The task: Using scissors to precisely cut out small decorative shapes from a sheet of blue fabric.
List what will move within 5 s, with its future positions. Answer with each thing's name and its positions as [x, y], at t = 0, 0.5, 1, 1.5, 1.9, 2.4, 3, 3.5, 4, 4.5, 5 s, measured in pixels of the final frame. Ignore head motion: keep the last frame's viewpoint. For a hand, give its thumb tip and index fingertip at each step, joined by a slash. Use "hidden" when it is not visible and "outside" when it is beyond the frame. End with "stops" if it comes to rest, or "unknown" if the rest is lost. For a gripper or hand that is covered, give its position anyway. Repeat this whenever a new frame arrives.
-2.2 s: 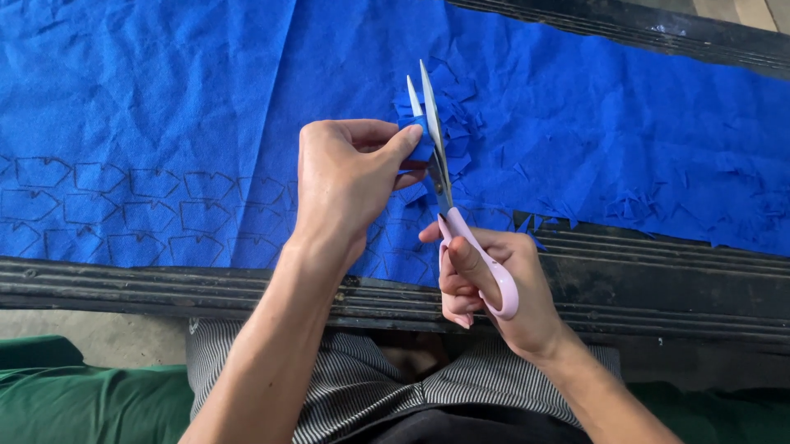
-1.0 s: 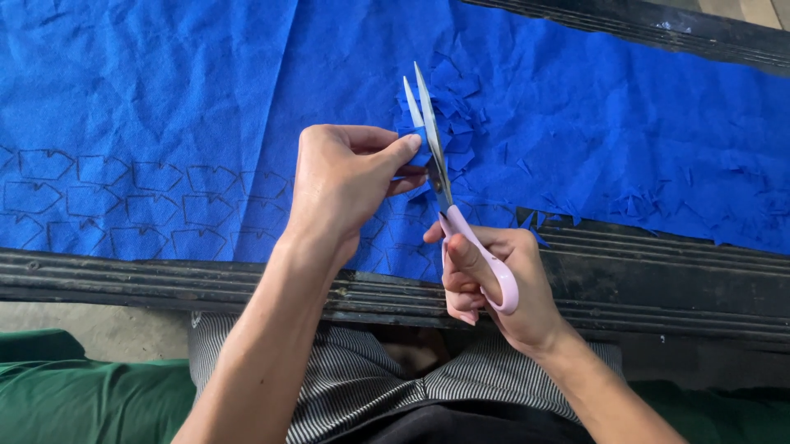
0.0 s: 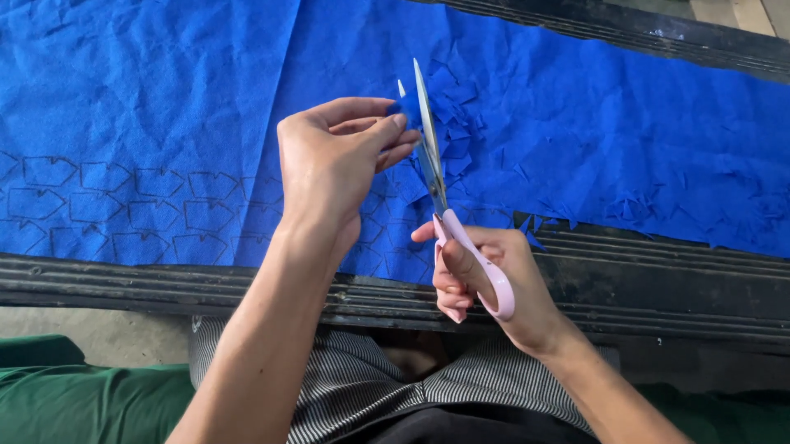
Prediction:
left hand: [399, 120]/[394, 105] [407, 126]/[401, 124] [409, 126]/[403, 125] [410, 126]/[405, 124] [410, 128]/[404, 124] [410, 127]/[404, 125] [393, 117]/[393, 103] [403, 118]/[399, 105] [408, 123]/[404, 115] stops
right hand: [443, 241]/[414, 247] [461, 234]/[413, 240] [460, 232]/[413, 238] [462, 234]/[414, 239] [462, 233]/[417, 240] [456, 237]/[421, 244] [455, 239]/[411, 243] [463, 239]/[411, 240] [469, 232]/[415, 241] [464, 232]/[413, 242] [462, 231]/[420, 244]

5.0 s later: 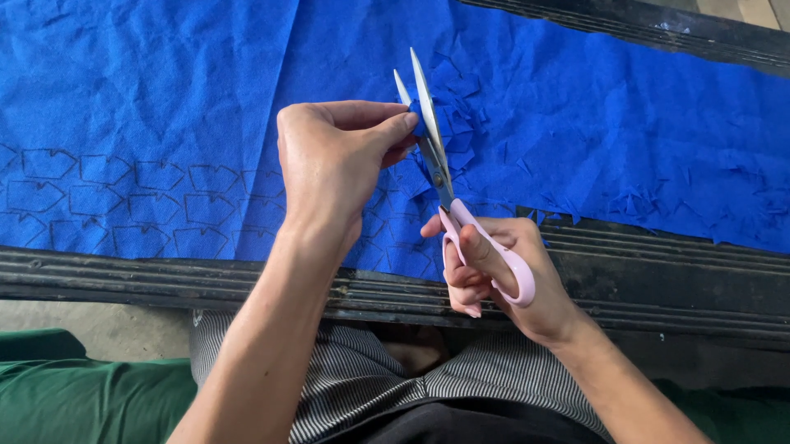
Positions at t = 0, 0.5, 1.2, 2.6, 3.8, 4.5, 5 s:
pink-handled scissors: [439, 181] [443, 182] [488, 101] [475, 143] [451, 163] stops
small blue fabric piece: [417, 118] [418, 118] [421, 154] [423, 94] stops
left hand: [410, 121]/[405, 109] [412, 119]/[408, 110] [409, 145]/[408, 140] [416, 103]/[411, 84] [416, 99]/[402, 95] [419, 102]/[408, 98] [419, 101]/[408, 99]
right hand: [465, 227]/[422, 240] [463, 233]/[424, 241] [450, 161]/[457, 137] [456, 196]/[453, 212] [463, 219]/[427, 230] [474, 221]/[426, 231] [474, 221]/[427, 231]

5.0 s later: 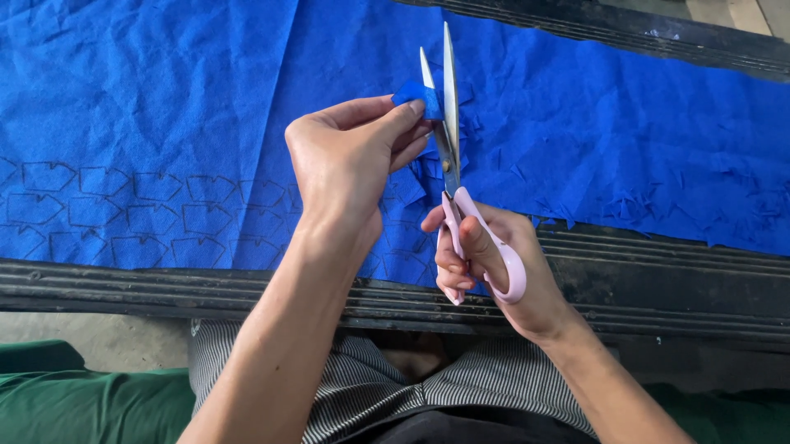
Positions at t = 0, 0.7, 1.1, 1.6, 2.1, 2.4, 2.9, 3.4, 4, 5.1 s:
pink-handled scissors: [449, 168] [451, 171] [451, 172] [453, 177] [455, 178] [490, 159] [522, 151] [512, 147] [486, 128] [480, 134]
small blue fabric piece: [417, 100] [418, 102] [418, 102] [419, 108] [420, 109] [392, 123] hidden hidden hidden hidden
small blue fabric piece: [407, 186] [407, 186] [407, 186] [407, 186] [407, 186] [407, 186] [407, 186] [398, 176] [450, 179] [452, 172]
left hand: [414, 107]/[403, 105] [413, 109]/[402, 109] [414, 109]/[402, 106] [411, 112]/[405, 111] [412, 111]/[407, 110] [379, 131]/[379, 121] [391, 133]/[395, 126] [405, 188]/[391, 177] [445, 205]/[432, 174] [436, 186]/[433, 175]
right hand: [469, 222]/[424, 234] [467, 221]/[433, 242] [459, 225]/[438, 245] [464, 230]/[443, 249] [463, 226]/[447, 249] [472, 204]/[475, 223] [491, 191]/[490, 204] [477, 193]/[482, 201] [441, 182]/[478, 151] [454, 189]/[473, 150]

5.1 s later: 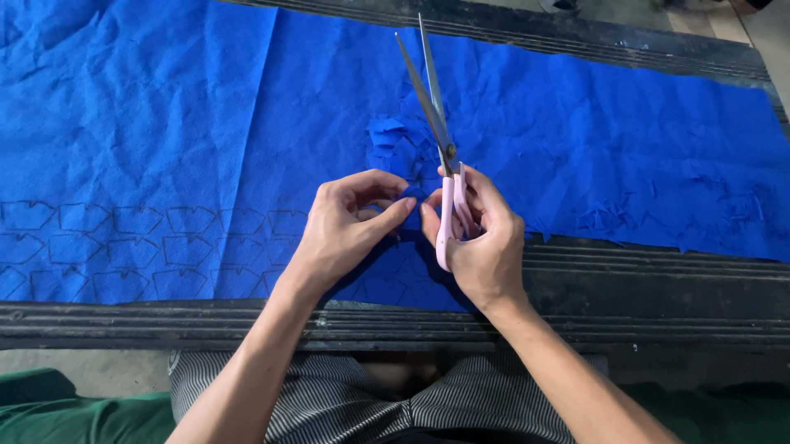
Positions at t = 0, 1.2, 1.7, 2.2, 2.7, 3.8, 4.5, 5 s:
pink-handled scissors: [448, 153] [434, 195] [428, 199] [429, 200] [429, 197] [431, 201] [432, 197] [434, 194]
small blue fabric piece: [410, 197] [388, 137] [395, 150] [398, 154] [396, 153] [399, 162] [398, 159] [372, 148]
left hand: [409, 204]/[407, 193] [395, 135]/[396, 128] [402, 147]/[398, 140] [406, 149]/[402, 141] [406, 149]/[402, 141] [408, 154]/[407, 146] [410, 153]/[406, 147] [388, 147]/[390, 134]
right hand: [426, 207]/[442, 169] [426, 267]/[411, 245] [432, 252]/[401, 249] [433, 258]/[398, 249] [436, 259]/[400, 247] [438, 268]/[405, 247] [428, 258]/[414, 253] [429, 256]/[410, 238]

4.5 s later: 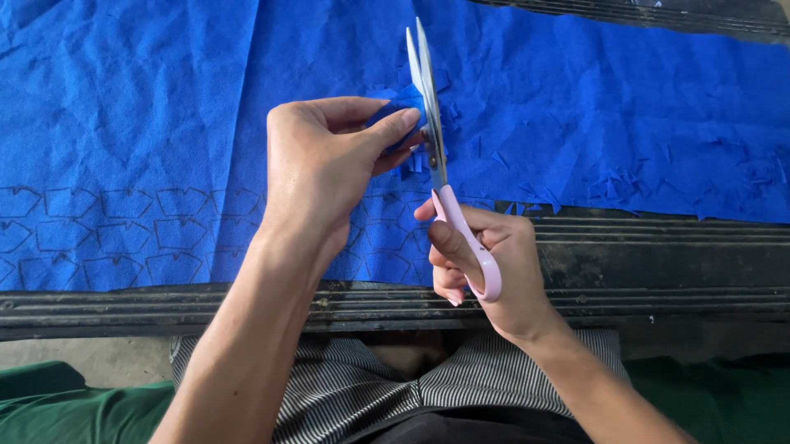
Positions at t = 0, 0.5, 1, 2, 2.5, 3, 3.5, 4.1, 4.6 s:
small blue fabric piece: [400, 115] [371, 102] [366, 82] [386, 74] [385, 74] [386, 74] [387, 75] [389, 74] [379, 77]
left hand: [412, 116]/[407, 111] [388, 110]/[389, 97] [380, 100]/[386, 98] [393, 101]/[382, 99] [392, 101]/[382, 101] [396, 102]/[389, 103] [397, 99]/[388, 102] [397, 101]/[387, 102] [388, 106]/[376, 96]
right hand: [435, 228]/[419, 225] [436, 225]/[414, 210] [438, 233]/[409, 216] [442, 228]/[403, 215] [439, 227]/[401, 214] [446, 226]/[406, 219] [438, 225]/[411, 226] [435, 230]/[415, 228] [445, 214]/[423, 210]

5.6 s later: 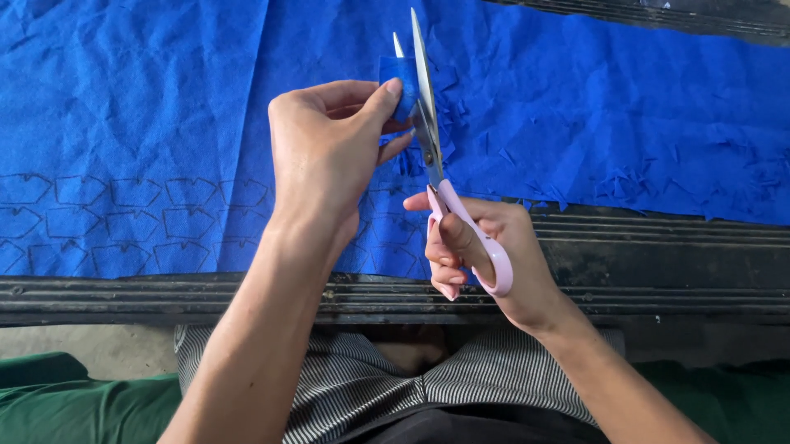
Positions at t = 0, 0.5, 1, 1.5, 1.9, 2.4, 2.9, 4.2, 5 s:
small blue fabric piece: [397, 85] [400, 84] [402, 82] [405, 81] [404, 83] [401, 84] [402, 87] [379, 62] [399, 78]
left hand: [397, 88]/[399, 95] [398, 86]/[401, 93] [401, 83]/[403, 91] [404, 83]/[406, 93] [404, 84]/[406, 92] [401, 86]/[403, 93] [403, 90]/[402, 97] [374, 83]/[361, 55] [397, 88]/[394, 80]

